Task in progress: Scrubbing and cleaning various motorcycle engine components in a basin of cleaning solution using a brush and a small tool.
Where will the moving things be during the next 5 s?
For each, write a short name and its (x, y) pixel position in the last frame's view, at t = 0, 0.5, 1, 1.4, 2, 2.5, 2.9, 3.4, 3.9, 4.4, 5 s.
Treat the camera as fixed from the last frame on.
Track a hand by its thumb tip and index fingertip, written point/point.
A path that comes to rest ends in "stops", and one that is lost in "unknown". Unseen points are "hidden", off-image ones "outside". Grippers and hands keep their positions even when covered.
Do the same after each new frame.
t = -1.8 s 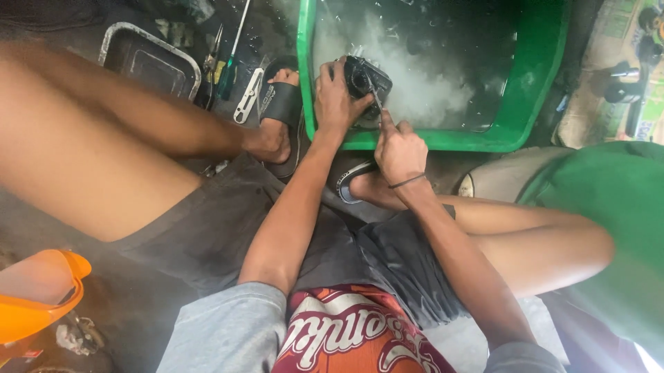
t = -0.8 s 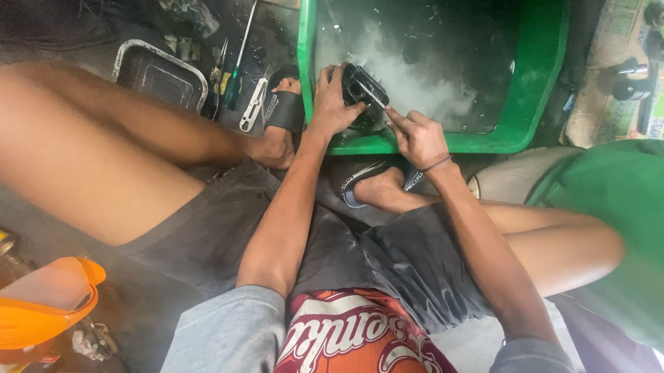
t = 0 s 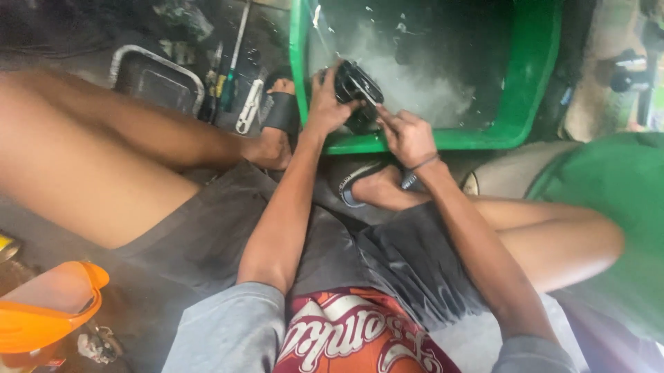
black engine part: (358, 89) (358, 92) (355, 99) (351, 83) (369, 78) (371, 68) (371, 68) (368, 74) (367, 74) stops
thin metal scraper tool: (372, 100) (375, 96) (380, 100) (372, 99) (377, 97) (380, 88) (382, 84) (384, 83) (381, 86) (385, 81) (404, 74)
left hand: (361, 107)/(341, 61) (359, 110)/(343, 64) (353, 116)/(351, 68) (379, 104)/(340, 63) (382, 115)/(355, 51) (384, 106)/(362, 52) (379, 109)/(364, 51) (363, 112)/(369, 55) (360, 109)/(366, 54) (358, 104)/(358, 59) (351, 94)/(351, 52)
right hand: (383, 123)/(379, 107) (393, 117)/(385, 103) (395, 118)/(389, 103) (386, 123)/(380, 108) (384, 125)/(383, 107) (385, 118)/(385, 99) (390, 114)/(387, 95) (398, 110)/(392, 92) (396, 111)/(389, 95) (403, 109)/(395, 88) (417, 94)/(415, 78)

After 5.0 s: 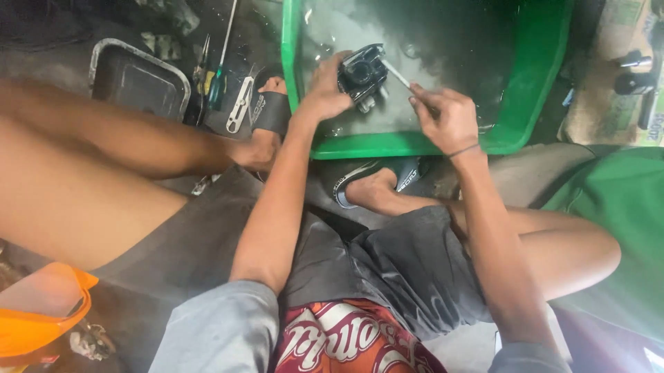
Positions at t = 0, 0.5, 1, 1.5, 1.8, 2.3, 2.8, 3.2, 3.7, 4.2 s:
thin metal scraper tool: (404, 81) (392, 90) (391, 87) (388, 81) (388, 92) stops
left hand: (349, 98)/(349, 55) (356, 107)/(354, 64) (357, 102)/(358, 61) (354, 104)/(358, 65) (355, 110)/(362, 69) (356, 110)/(359, 71) (358, 102)/(352, 44) (369, 102)/(341, 52) (369, 104)/(342, 36) (372, 100)/(337, 56)
right hand: (416, 102)/(414, 85) (412, 109)/(404, 93) (407, 110)/(401, 91) (410, 97)/(400, 86) (408, 112)/(400, 98) (403, 119)/(395, 97) (406, 108)/(397, 96) (402, 113)/(394, 94) stops

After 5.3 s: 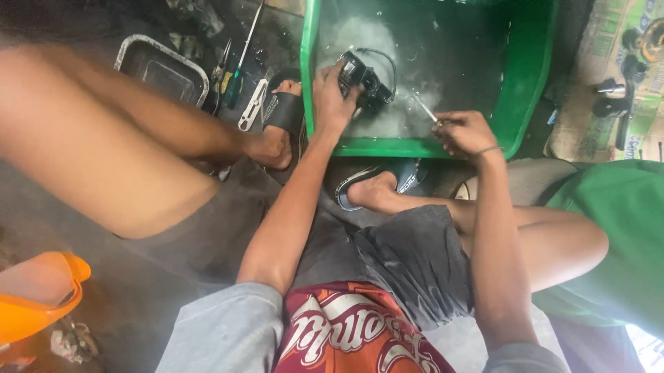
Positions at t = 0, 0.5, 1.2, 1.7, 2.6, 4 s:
black engine part: (364, 83) (350, 85) (371, 104) (371, 104) (358, 93) (366, 90)
thin metal scraper tool: (430, 114) (414, 125) (424, 118) (418, 122) (398, 117) (360, 107)
left hand: (358, 89)/(343, 61) (374, 94)/(373, 93) (362, 59)/(361, 68) (322, 134)/(326, 133) (363, 117)/(341, 70) (372, 109)/(344, 69)
right hand: (438, 130)/(433, 118) (431, 139)/(424, 136) (440, 143)/(435, 125) (431, 142)/(425, 130) (399, 123)/(394, 113) (363, 141)/(363, 121)

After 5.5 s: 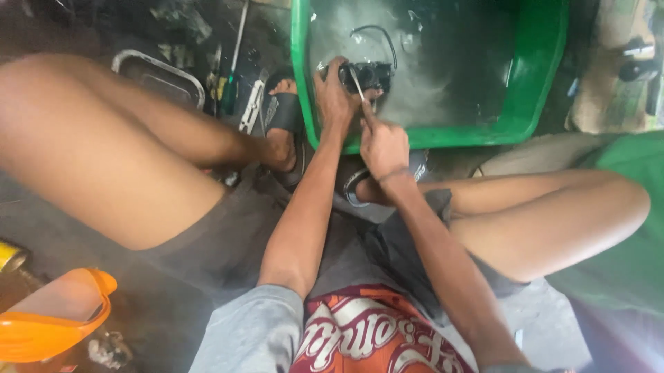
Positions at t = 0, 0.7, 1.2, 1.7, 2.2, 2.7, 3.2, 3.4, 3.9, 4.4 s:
black engine part: (364, 78) (361, 78) (361, 82) (359, 91) (359, 90) stops
thin metal scraper tool: (360, 91) (360, 93) (359, 98) (358, 106) (363, 105) (360, 102) (362, 97) (360, 101) (359, 99) (360, 95)
left hand: (375, 99)/(346, 61) (374, 97)/(341, 62) (368, 99)/(343, 66) (364, 105)/(341, 76) (364, 103)/(341, 72) (360, 98)/(340, 68) (364, 98)/(337, 69) (368, 97)/(340, 70) (364, 99)/(339, 71) (361, 100)/(335, 75)

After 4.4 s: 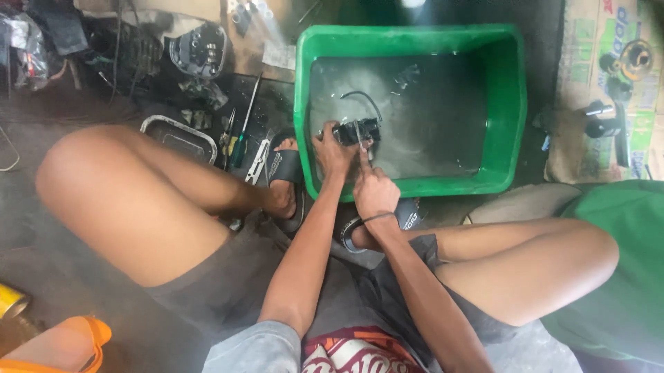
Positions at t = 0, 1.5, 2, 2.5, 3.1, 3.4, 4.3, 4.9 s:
thin metal scraper tool: (360, 140) (367, 155) (369, 150) (365, 141) (371, 139) (370, 146) stops
left hand: (361, 144)/(337, 123) (360, 140)/(349, 113) (365, 141)/(354, 119) (370, 138)/(347, 123) stops
right hand: (362, 173)/(360, 150) (371, 178)/(367, 163) (367, 180)/(369, 156) (363, 180)/(367, 150) (386, 174)/(378, 155) (379, 180)/(376, 154) stops

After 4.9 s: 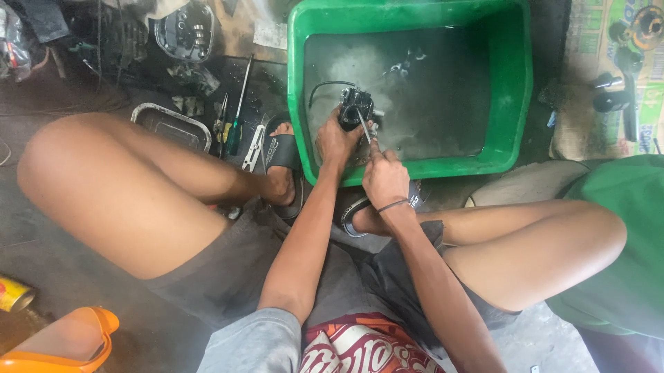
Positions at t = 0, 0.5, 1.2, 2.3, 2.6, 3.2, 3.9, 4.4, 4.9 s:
thin metal scraper tool: (366, 132) (367, 132) (369, 129) (377, 133) (373, 131) (380, 133) (371, 136) stops
left hand: (367, 126)/(341, 108) (367, 129)/(341, 110) (363, 134)/(342, 107) stops
right hand: (373, 165)/(371, 141) (376, 163)/(373, 141) (383, 158)/(378, 144) (390, 147)/(390, 141) (382, 149)/(382, 145) (391, 146)/(389, 139) (381, 153)/(381, 146) (380, 155)/(379, 147) (385, 156)/(383, 142)

